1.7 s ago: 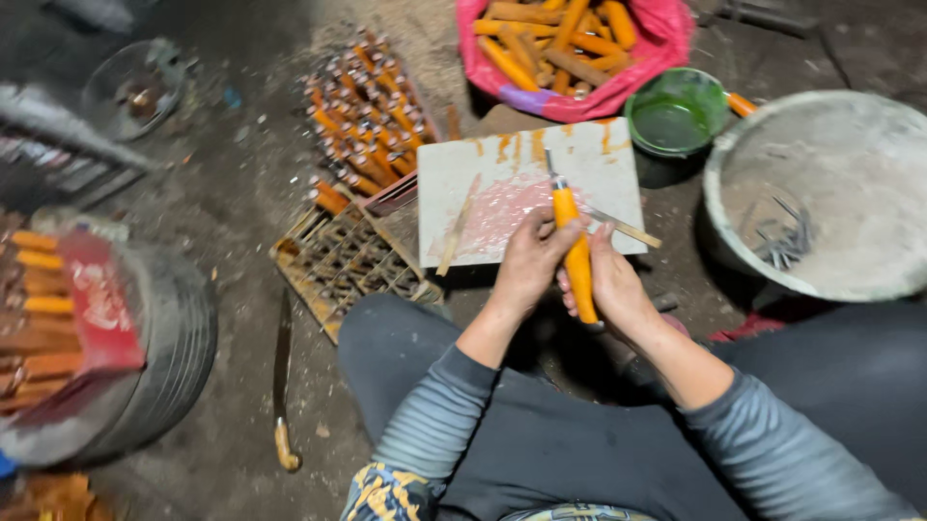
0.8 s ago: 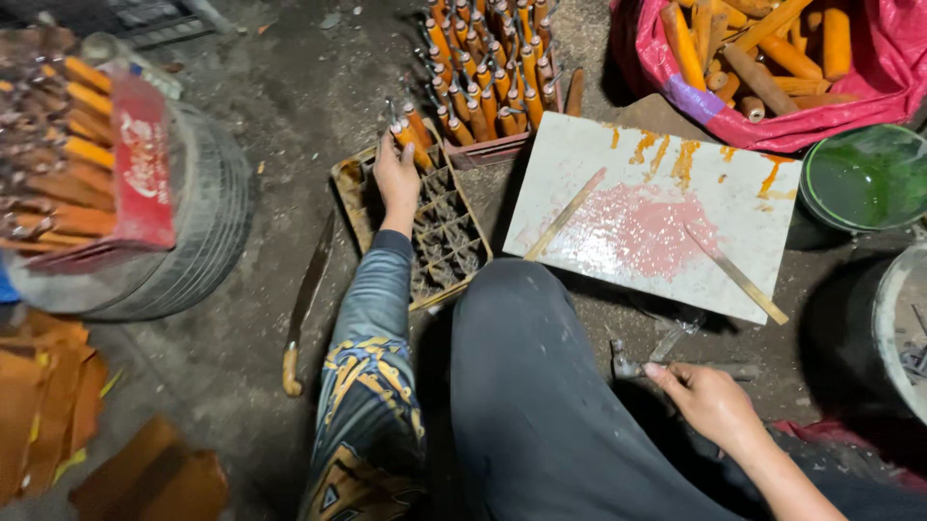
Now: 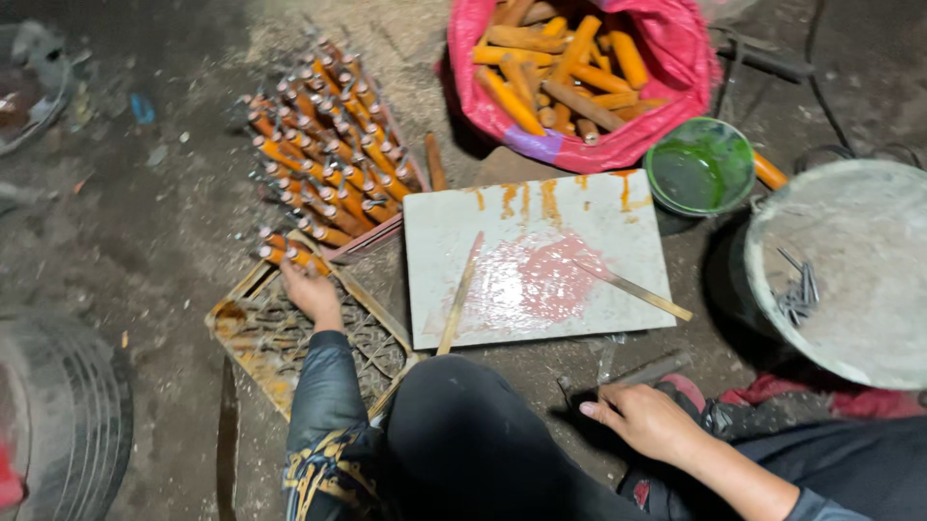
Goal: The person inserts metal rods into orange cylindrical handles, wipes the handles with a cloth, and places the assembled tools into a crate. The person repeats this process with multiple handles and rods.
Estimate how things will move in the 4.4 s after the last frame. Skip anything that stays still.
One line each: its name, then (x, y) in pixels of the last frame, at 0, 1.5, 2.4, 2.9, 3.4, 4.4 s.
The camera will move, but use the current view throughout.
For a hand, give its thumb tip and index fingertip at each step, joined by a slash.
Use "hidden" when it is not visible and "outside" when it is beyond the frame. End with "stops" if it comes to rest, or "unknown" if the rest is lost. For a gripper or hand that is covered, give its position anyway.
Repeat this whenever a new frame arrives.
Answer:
orange-handled tool with metal rod fitted: (280, 258) (297, 242) stops
orange handle with metal ferrule: hidden (602, 30) outside (652, 271) (605, 348) (615, 341)
left hand: (310, 257)/(283, 244) (585, 335)/(576, 295) (572, 283)/(564, 236) (682, 307)/(681, 250) (618, 362)/(601, 344) (633, 293)/(649, 304)
right hand: (585, 405)/(613, 411) (591, 49)/(588, 39) outside (683, 277)/(674, 312) (787, 214)/(813, 209) (768, 280)/(761, 277)

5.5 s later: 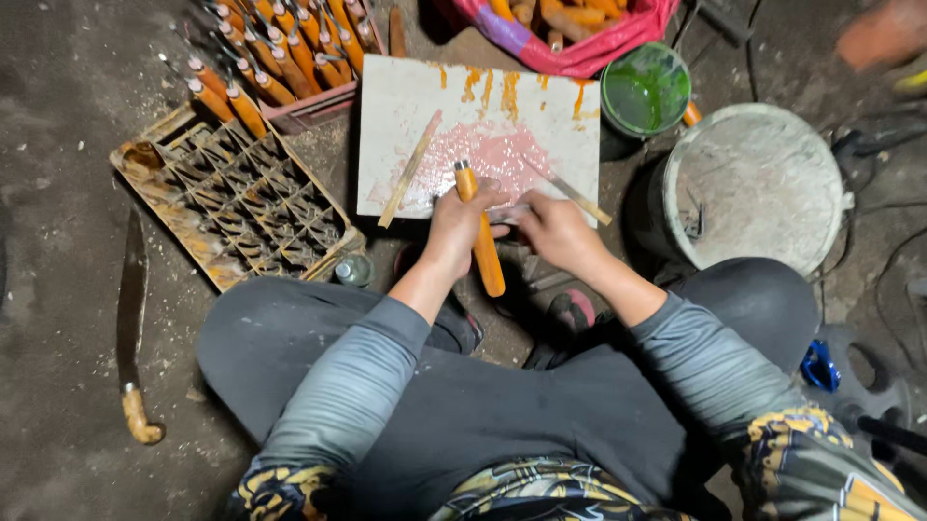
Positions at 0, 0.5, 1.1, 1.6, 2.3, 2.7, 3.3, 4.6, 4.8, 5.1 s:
orange handle with metal ferrule: (479, 229) (473, 247) (497, 258) (354, 201) (379, 212) (390, 214) (377, 203) stops
small bent metal rod: (503, 214) (497, 244) (524, 260) (382, 211) (400, 234) (409, 239) (404, 224) stops
flat wooden mixing stick with pink tip: (569, 191) (561, 189) (556, 182) (549, 178) (561, 193) (497, 214) (505, 207) (514, 197) (513, 199) (520, 194)
left hand: (493, 188)/(493, 184) (488, 206)/(484, 208) (515, 220)/(515, 223) (358, 163)/(344, 171) (392, 186)/(373, 189) (404, 185)/(389, 185) (394, 175)/(386, 178) stops
right hand: (518, 213)/(527, 211) (566, 198)/(579, 191) (563, 202)/(561, 201) (557, 193)/(556, 194) (565, 206)/(567, 213) (517, 219)/(517, 222) (510, 218)/(515, 223) (533, 235)/(523, 204) (528, 235)/(517, 206) (539, 226)/(524, 193)

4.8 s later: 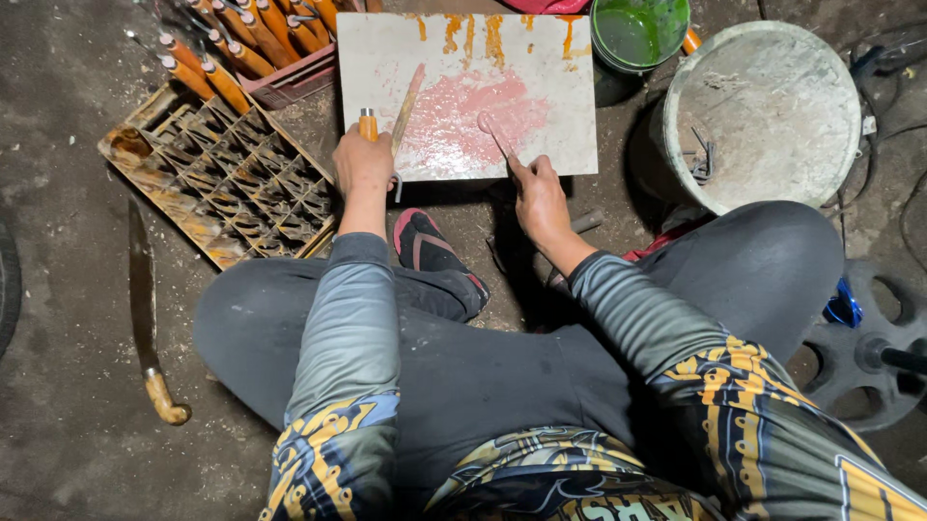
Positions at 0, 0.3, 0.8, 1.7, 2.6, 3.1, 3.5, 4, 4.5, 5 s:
flat wooden mixing stick with pink tip: (505, 149) (511, 144) (526, 161) (512, 178) (503, 159) (509, 144) (516, 148) (513, 153) (556, 133) (519, 139)
right hand: (524, 187)/(510, 156) (535, 176)/(517, 143) (540, 194)/(537, 174) (521, 204)/(524, 195) (519, 195)/(520, 184) (522, 172)/(516, 144) (525, 166)/(520, 137) (527, 180)/(511, 151) (565, 164)/(555, 126) (539, 158)/(524, 130)

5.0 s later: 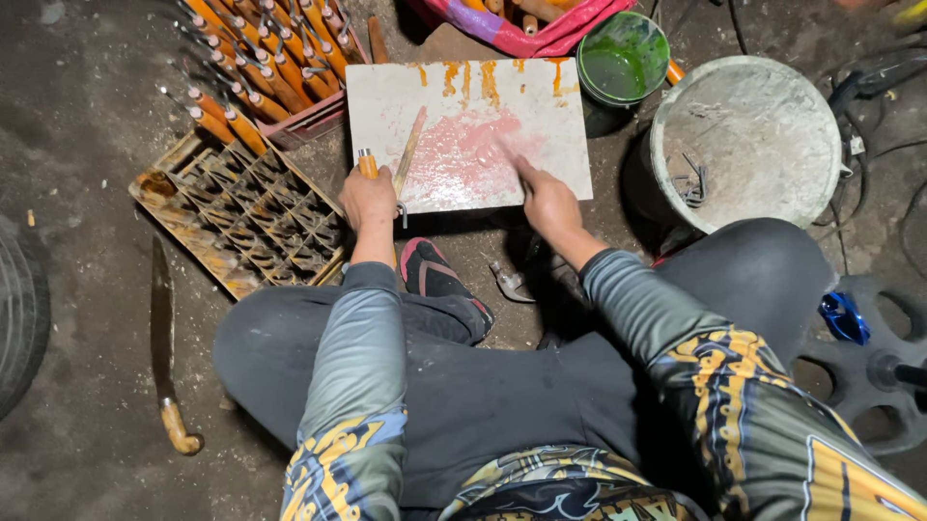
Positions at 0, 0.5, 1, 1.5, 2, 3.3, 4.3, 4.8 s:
flat wooden mixing stick with pink tip: (519, 165) (518, 149) (531, 138) (499, 145) (518, 163) (495, 193) (480, 189) (502, 166)
right hand: (538, 183)/(522, 157) (528, 169)/(518, 148) (541, 154)/(535, 135) (516, 157)/(502, 139) (532, 176)/(513, 154) (521, 222)/(516, 195) (509, 213)/(502, 203) (521, 179)/(532, 186)

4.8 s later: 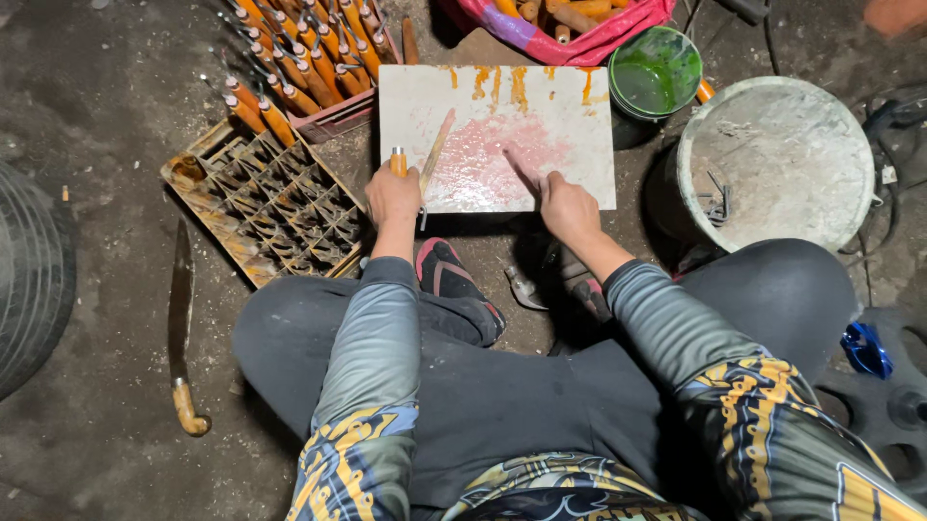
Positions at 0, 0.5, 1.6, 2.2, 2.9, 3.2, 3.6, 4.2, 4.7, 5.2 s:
flat wooden mixing stick with pink tip: (527, 171) (538, 174) (539, 163) (573, 166) (487, 214) (535, 209) (525, 216) (492, 200) (516, 169) (484, 198)
right hand: (545, 185)/(555, 192) (549, 175)/(556, 178) (558, 186)/(548, 168) (585, 191)/(581, 174) (503, 238)/(499, 227) (541, 231)/(536, 205) (522, 226)/(528, 222) (503, 209)/(510, 209) (528, 175)/(537, 181) (490, 204)/(500, 204)

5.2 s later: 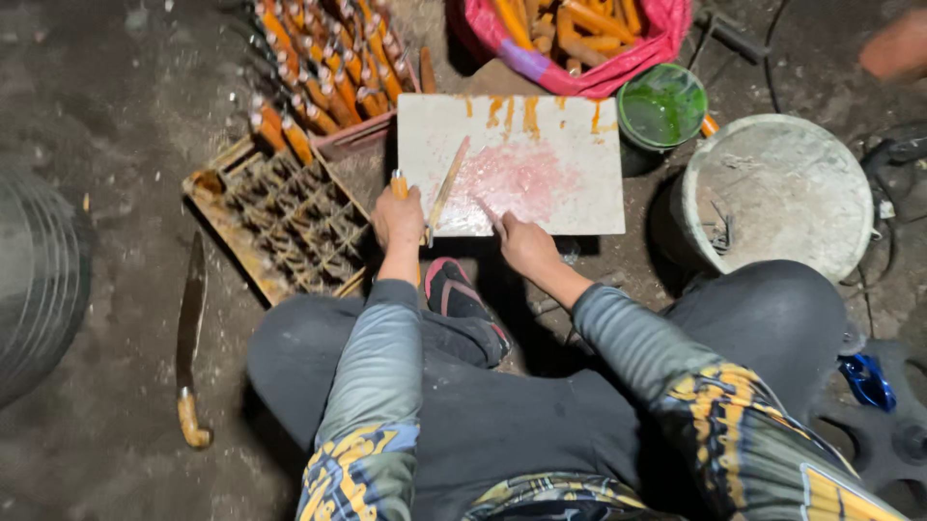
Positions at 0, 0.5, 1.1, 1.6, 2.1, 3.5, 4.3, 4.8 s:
flat wooden mixing stick with pink tip: (494, 220) (550, 193) (551, 186) (553, 189) (575, 188) (492, 209) (514, 176) (494, 207)
right hand: (500, 226)/(510, 227) (560, 206)/(564, 208) (560, 202)/(577, 202) (578, 213)/(564, 190) (589, 203)/(575, 182) (510, 239)/(494, 212) (528, 197)/(519, 178) (515, 230)/(495, 201)

